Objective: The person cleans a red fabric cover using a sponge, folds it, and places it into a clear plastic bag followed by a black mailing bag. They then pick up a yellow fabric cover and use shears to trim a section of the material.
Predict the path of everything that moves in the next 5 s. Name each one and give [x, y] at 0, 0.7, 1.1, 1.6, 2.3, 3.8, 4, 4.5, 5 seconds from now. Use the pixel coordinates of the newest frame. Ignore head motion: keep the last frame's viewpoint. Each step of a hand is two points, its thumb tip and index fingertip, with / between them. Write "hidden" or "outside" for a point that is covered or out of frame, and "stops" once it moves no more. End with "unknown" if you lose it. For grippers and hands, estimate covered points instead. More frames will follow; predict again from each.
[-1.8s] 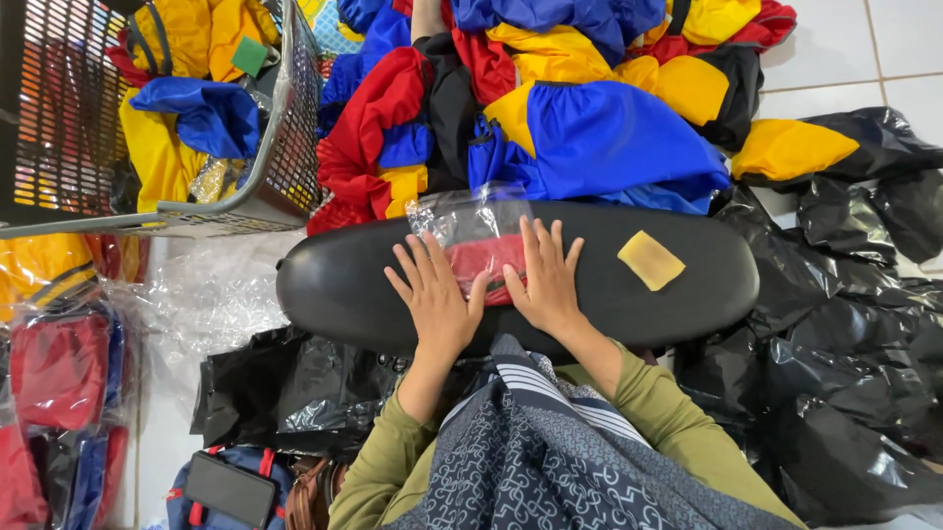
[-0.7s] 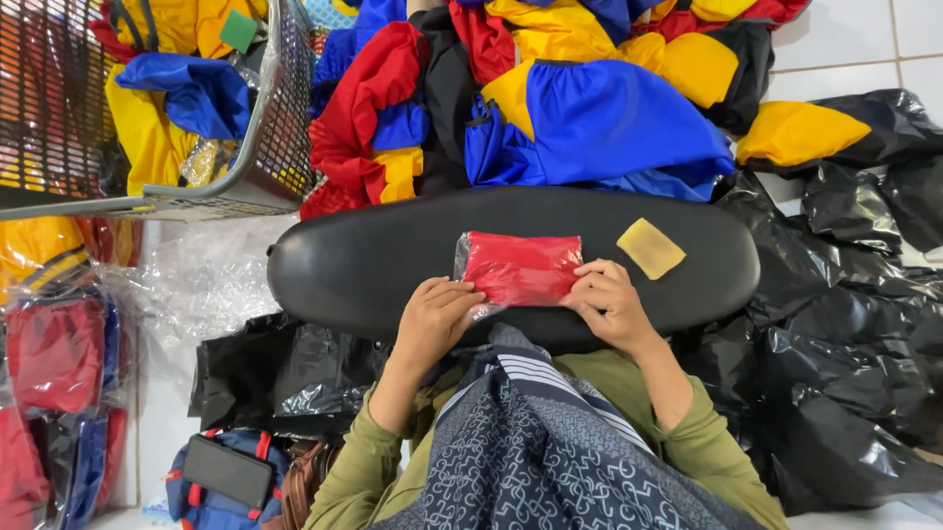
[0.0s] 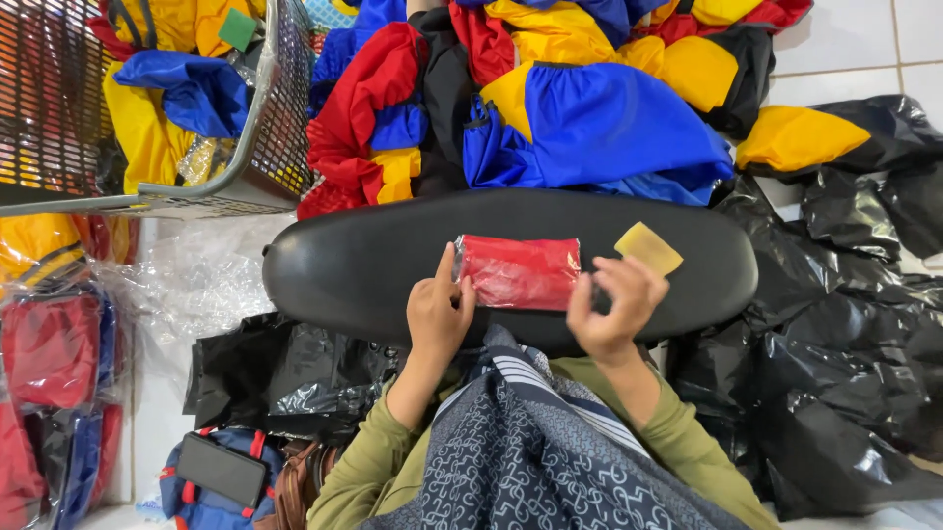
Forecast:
black plastic mailing bag: hidden hidden hidden [318, 381] [322, 381] [363, 271] [329, 266] [341, 264] [362, 261]
left hand: [462, 280]/[448, 246] [388, 292]/[385, 295] [269, 381]/[227, 381] [350, 367]/[330, 343] [378, 372]/[345, 331] [359, 263]/[263, 248] [334, 256]/[269, 261] [448, 339]/[413, 277] [400, 227]/[390, 204]
right hand: [586, 273]/[597, 277] [488, 293]/[468, 266] [480, 289]/[462, 264] [484, 284]/[466, 261] [489, 285]/[472, 262] [487, 288]/[472, 265] [487, 288]/[469, 262] [506, 290]/[515, 230] [505, 283]/[522, 241]

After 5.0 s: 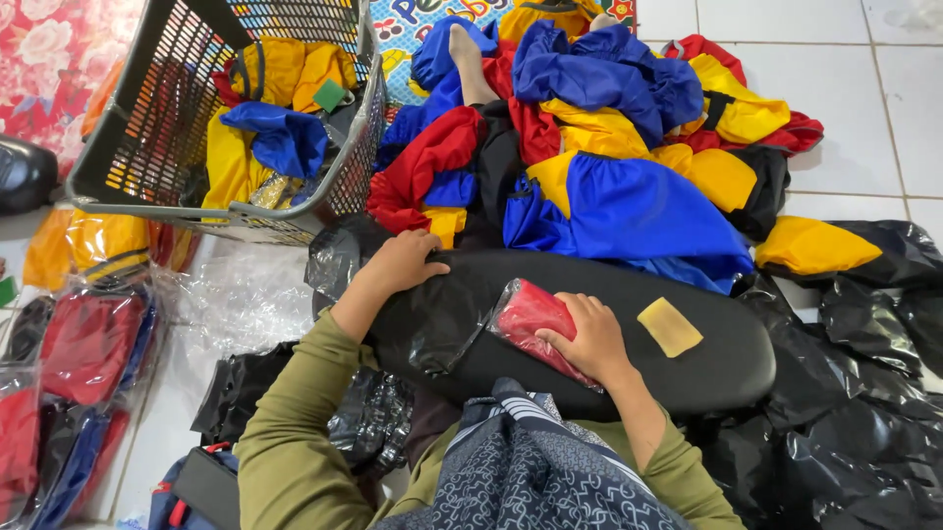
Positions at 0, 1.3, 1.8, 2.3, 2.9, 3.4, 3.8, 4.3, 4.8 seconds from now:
red cover in clear plastic bag: [548, 330] [599, 345] [613, 332] [602, 342] [585, 344] [591, 340] [597, 343] [604, 343] [577, 356]
black plastic mailing bag: [405, 297] [439, 286] [454, 312] [466, 310] [475, 305] [449, 292] [474, 303] [469, 309] [472, 300]
left hand: [445, 271]/[438, 250] [450, 323]/[460, 308] [505, 338]/[495, 308] [397, 287]/[390, 279] [433, 321]/[432, 308] [481, 317]/[471, 312] [457, 358]/[460, 327] [488, 354]/[486, 332] [492, 328]/[489, 328]
right hand: [536, 334]/[555, 299] [590, 344]/[622, 315] [608, 331]/[644, 306] [591, 342]/[623, 314] [576, 345]/[606, 315] [582, 342]/[611, 312] [589, 344]/[618, 315] [597, 346]/[627, 317] [570, 362]/[595, 326]

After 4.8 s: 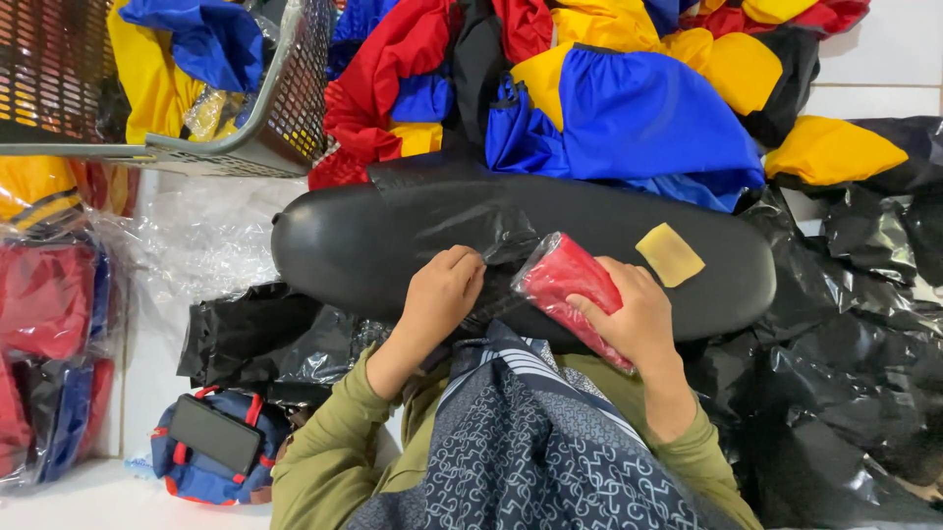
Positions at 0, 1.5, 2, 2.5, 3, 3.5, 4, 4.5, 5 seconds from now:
black plastic mailing bag: [457, 238] [504, 214] [506, 227] [520, 242] [515, 268] [521, 271] [526, 252] [520, 248] [515, 245]
left hand: [481, 268]/[478, 268] [566, 286]/[557, 286] [525, 316]/[540, 300] [509, 317]/[517, 314] [501, 358]/[510, 336] [497, 319]/[534, 304] [487, 278]/[474, 312] [534, 275]/[539, 258] [541, 276]/[549, 229]
right hand: [566, 302]/[595, 260] [541, 290]/[544, 289] [577, 309]/[575, 300] [613, 269]/[609, 259] [559, 305]/[540, 284] [568, 322]/[545, 310] [561, 270]/[575, 307] [554, 250]/[574, 230] [549, 269]/[568, 238]

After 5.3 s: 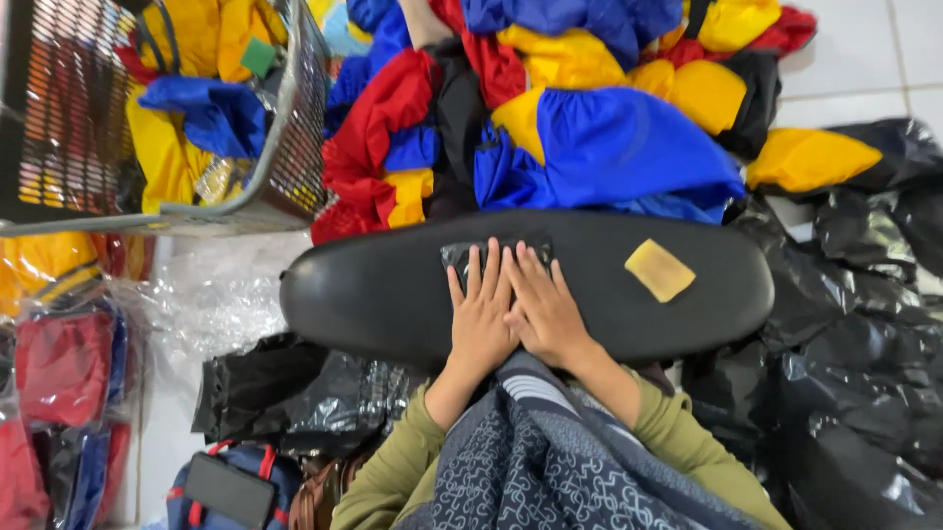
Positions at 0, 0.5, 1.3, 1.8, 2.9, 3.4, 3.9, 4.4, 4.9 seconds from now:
black plastic mailing bag: [498, 274] [497, 270] [503, 282] [540, 247] [535, 269] [535, 270] [532, 278] [535, 286] [859, 286]
left hand: [527, 298]/[513, 252] [525, 292]/[506, 249] [506, 291]/[494, 250] [485, 314]/[434, 290] [541, 318]/[523, 255] [527, 325]/[520, 254] [552, 343]/[521, 255] [556, 347]/[521, 261] [576, 357]/[543, 274]
right hand: [504, 316]/[506, 260] [507, 293]/[510, 247] [500, 268]/[503, 230] [551, 258]/[562, 285] [549, 309]/[516, 249] [534, 274]/[518, 239] [534, 270]/[583, 223] [537, 297]/[613, 252] [821, 308]/[846, 327]

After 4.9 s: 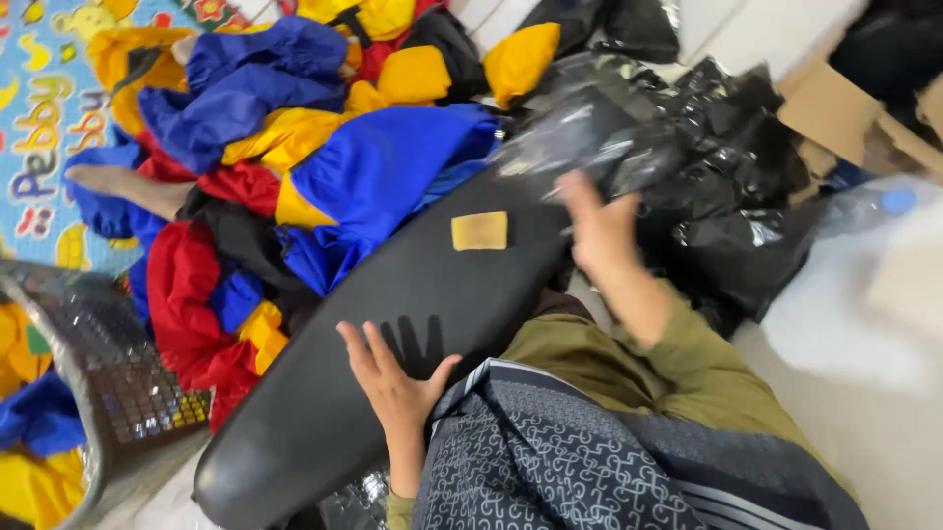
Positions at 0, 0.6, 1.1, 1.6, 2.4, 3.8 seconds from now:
blue and black fabric cover: [262, 265] [262, 265] [238, 249] [261, 249] [183, 235] [205, 261]
yellow fabric cover with black trim: [290, 144] [290, 144] [290, 144] [290, 144] [290, 144] [242, 186]
left hand: [459, 355]/[367, 326] [433, 343]/[393, 320] [290, 258]/[264, 242] [284, 266]/[273, 264] [110, 284]/[101, 285] [236, 244]/[239, 235]
right hand: [570, 177]/[608, 169] [465, 197]/[467, 165] [322, 296]/[318, 287] [322, 297]/[320, 289] [320, 300]/[313, 295] [269, 214]/[268, 190]

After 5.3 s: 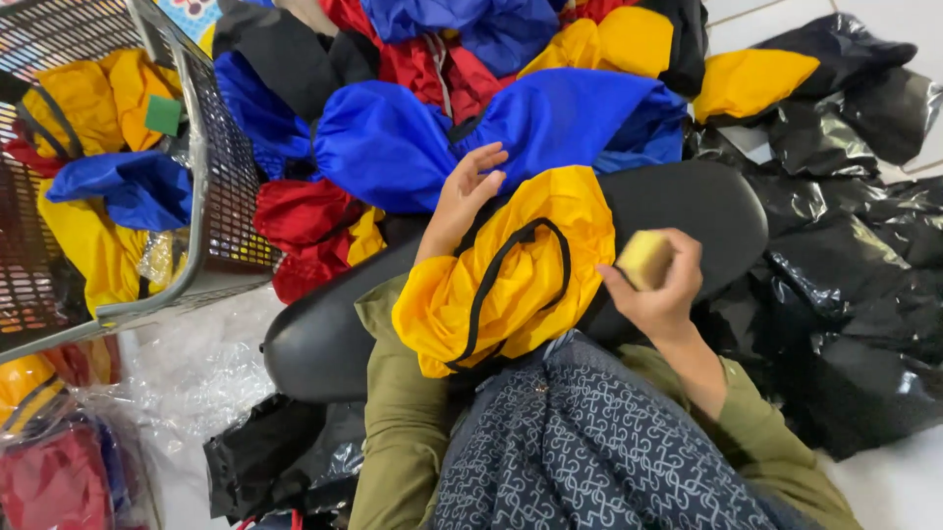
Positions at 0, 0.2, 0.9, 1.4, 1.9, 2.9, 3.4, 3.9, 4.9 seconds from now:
yellow sponge: [644, 259] [564, 255] [576, 247] [699, 222] [784, 209] [790, 208] [693, 253] [698, 243] [609, 310]
yellow fabric cover with black trim: [508, 272] [507, 281] [493, 281] [539, 271] [563, 292] [559, 293] [530, 289] [486, 289] [450, 320]
left hand: [499, 174]/[497, 143] [528, 209]/[525, 161] [467, 328]/[457, 300] [340, 326]/[352, 323] [383, 334]/[370, 309] [332, 319]/[325, 299] [402, 307]/[357, 273] [425, 361]/[422, 324] [267, 444]/[242, 442]
right hand: [599, 268]/[663, 234] [559, 260]/[569, 236] [568, 252]/[577, 236] [670, 223]/[701, 209] [739, 220]/[733, 202] [740, 212]/[745, 198] [635, 261]/[638, 243] [672, 258]/[696, 207] [662, 312]/[667, 268]

